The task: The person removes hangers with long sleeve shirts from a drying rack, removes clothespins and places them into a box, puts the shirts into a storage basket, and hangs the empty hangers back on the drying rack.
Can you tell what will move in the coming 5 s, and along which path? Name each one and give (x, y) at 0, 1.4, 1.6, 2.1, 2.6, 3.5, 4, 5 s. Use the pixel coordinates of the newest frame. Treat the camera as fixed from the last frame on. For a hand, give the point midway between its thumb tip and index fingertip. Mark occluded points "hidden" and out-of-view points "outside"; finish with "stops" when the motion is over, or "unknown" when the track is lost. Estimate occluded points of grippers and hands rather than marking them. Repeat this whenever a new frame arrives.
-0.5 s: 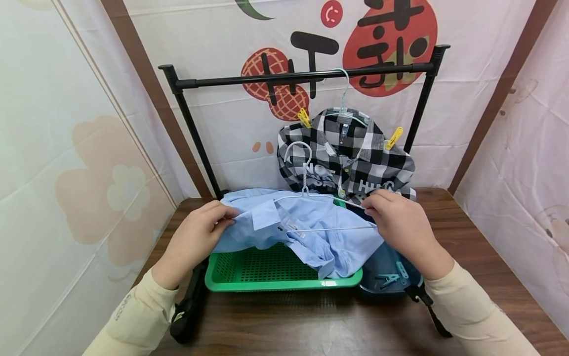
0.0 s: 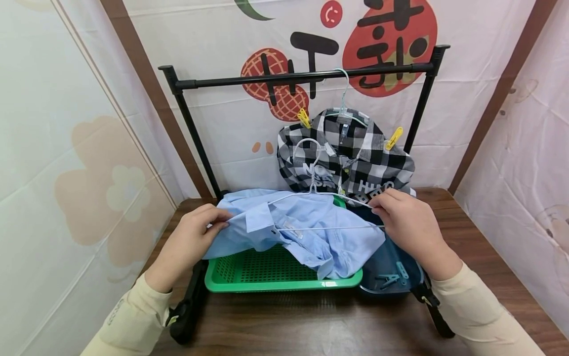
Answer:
light blue shirt: (290, 227) (289, 230) (289, 230) (289, 230) (288, 233) (283, 235) stops
white wire hanger: (314, 200) (334, 196) (339, 195) (350, 191) (353, 183) (341, 174) (333, 165) (316, 153)
left hand: (218, 223) (210, 224) (208, 223) (207, 225) (213, 231) (230, 250) (236, 264) (192, 162)
right hand: (361, 207) (382, 205) (386, 204) (398, 202) (401, 198) (390, 189) (380, 181) (363, 165)

